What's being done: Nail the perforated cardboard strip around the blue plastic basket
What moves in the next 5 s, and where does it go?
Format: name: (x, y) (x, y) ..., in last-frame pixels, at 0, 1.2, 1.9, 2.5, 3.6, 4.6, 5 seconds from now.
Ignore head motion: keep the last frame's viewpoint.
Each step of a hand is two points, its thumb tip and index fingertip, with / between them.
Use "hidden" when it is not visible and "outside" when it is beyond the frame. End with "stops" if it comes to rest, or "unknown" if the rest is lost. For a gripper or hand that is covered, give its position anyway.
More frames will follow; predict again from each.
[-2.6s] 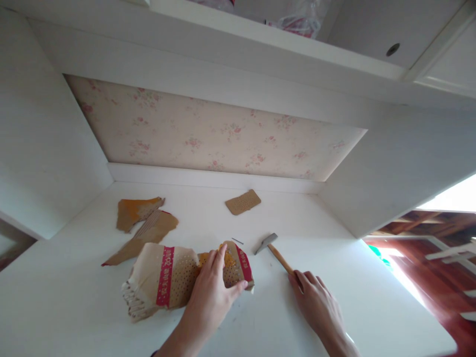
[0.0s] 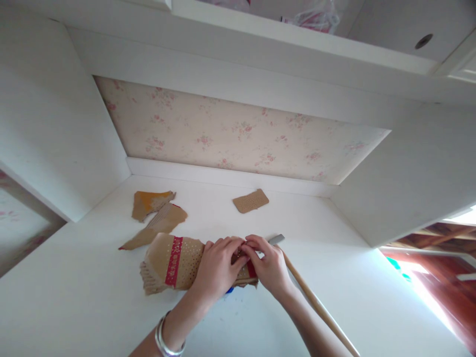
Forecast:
wooden-handled hammer: (306, 289) (306, 289) (306, 289) (306, 289) (279, 280) (279, 285) (282, 286)
left hand: (243, 255)/(246, 247) (231, 246)/(245, 239) (244, 248)/(251, 245) (241, 246)/(246, 249) (241, 249)/(247, 252) (240, 248)/(244, 257) (241, 248)/(243, 257)
right hand: (247, 247)/(245, 243) (248, 246)/(247, 244) (248, 250)/(246, 243) (286, 259)/(288, 254) (278, 285)/(269, 295) (275, 286)/(270, 303) (277, 287)/(273, 307)

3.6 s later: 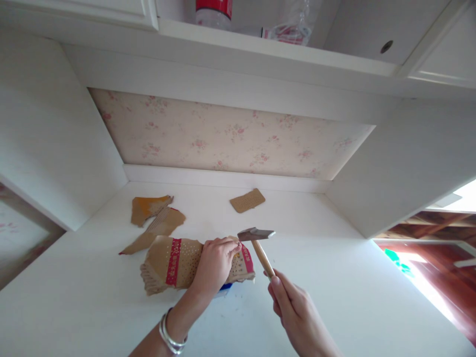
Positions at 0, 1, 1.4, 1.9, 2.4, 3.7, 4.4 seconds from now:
wooden-handled hammer: (268, 268) (267, 271) (270, 272) (272, 272) (272, 271) (259, 274) (254, 273)
left hand: (238, 246)/(243, 250) (237, 246)/(241, 254) (238, 246)/(240, 255) (237, 247)/(240, 256) (236, 248)/(241, 254) (240, 253)/(240, 239) (241, 255)/(239, 238)
right hand: (273, 277)/(265, 288) (269, 278)/(266, 295) (271, 279)/(269, 299) (271, 279)/(269, 299) (271, 279)/(267, 296) (270, 283)/(262, 286) (269, 280)/(266, 295)

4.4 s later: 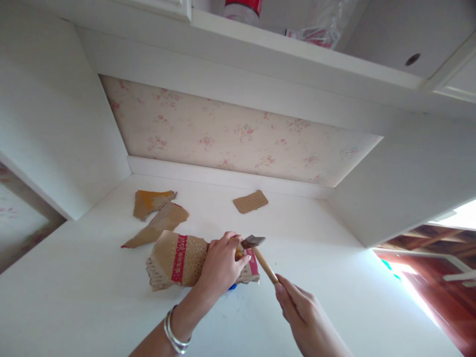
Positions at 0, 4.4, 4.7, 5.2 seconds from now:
wooden-handled hammer: (271, 277) (320, 277) stops
perforated cardboard strip with red bands: (202, 261) (219, 233) (237, 214) (237, 212)
blue plastic basket: (233, 287) (233, 287) (226, 271) (228, 270)
right hand: (277, 283)/(272, 297) (263, 244)/(259, 243) (273, 233)/(266, 228) (271, 229)/(263, 225)

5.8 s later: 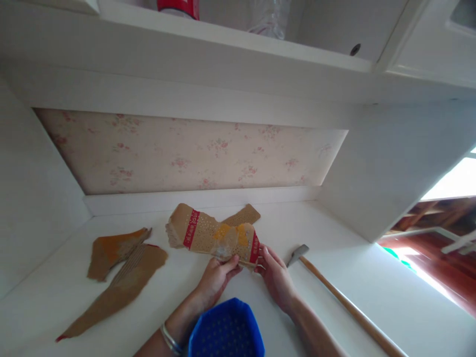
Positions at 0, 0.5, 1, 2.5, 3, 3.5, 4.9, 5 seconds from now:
perforated cardboard strip with red bands: (214, 236) (204, 236) (210, 236) (211, 239) (215, 239) stops
left hand: (240, 257)/(241, 250) (234, 250)/(235, 249) (233, 252)/(231, 252) (234, 255)/(233, 254) (233, 255)/(233, 254) (232, 254)/(234, 251) (235, 256)/(234, 258) (233, 255)/(231, 258)
right hand: (263, 248)/(254, 245) (249, 246)/(241, 255) (243, 261)/(239, 256) (249, 260)/(241, 260) (247, 259)/(239, 264) (248, 257)/(243, 249) (247, 260)/(241, 261) (246, 260)/(240, 262)

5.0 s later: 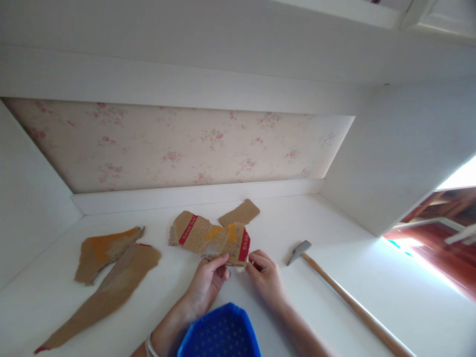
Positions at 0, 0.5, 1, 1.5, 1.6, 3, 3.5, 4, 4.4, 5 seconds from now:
perforated cardboard strip with red bands: (210, 238) (211, 239) (213, 240) (210, 238) (210, 238) (221, 248) (202, 238) (176, 241) (187, 237) (177, 236)
pair of metal nails: hidden hidden hidden hidden hidden hidden (240, 252) (237, 257) (237, 263) (237, 263)
left hand: (229, 255)/(228, 258) (228, 254)/(229, 252) (228, 250)/(229, 249) (232, 256)/(234, 254) (233, 257)/(235, 255) (237, 261)/(236, 260) (228, 250)/(227, 255) (214, 241)/(213, 241) (224, 247)/(224, 251) (215, 243)/(215, 247)
right hand: (243, 260)/(237, 262) (243, 261)/(236, 266) (244, 261)/(236, 266) (245, 263)/(235, 266) (244, 263)/(235, 266) (240, 260)/(236, 263) (250, 256)/(247, 259) (245, 260)/(237, 265) (246, 258)/(241, 256) (254, 253)/(248, 254)

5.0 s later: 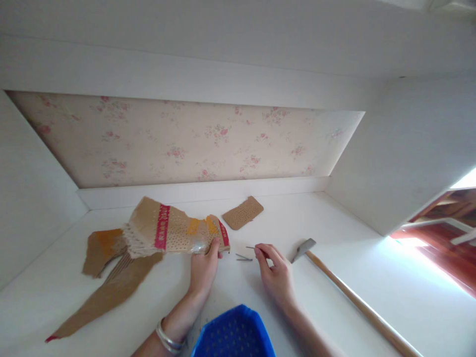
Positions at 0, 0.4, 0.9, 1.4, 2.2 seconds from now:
perforated cardboard strip with red bands: (181, 232) (179, 235) (193, 232) (211, 234) (202, 227)
small metal nail: (251, 247) (241, 256) hidden hidden (244, 260)
left hand: (219, 240)/(219, 243) (218, 238)/(216, 251) (228, 243)/(223, 259) (233, 251)/(235, 241) (213, 239)/(215, 234)
right hand: (258, 250)/(253, 251) (247, 262)/(240, 264) (246, 262)/(238, 264) (250, 258)/(244, 246) (257, 249)/(251, 248)

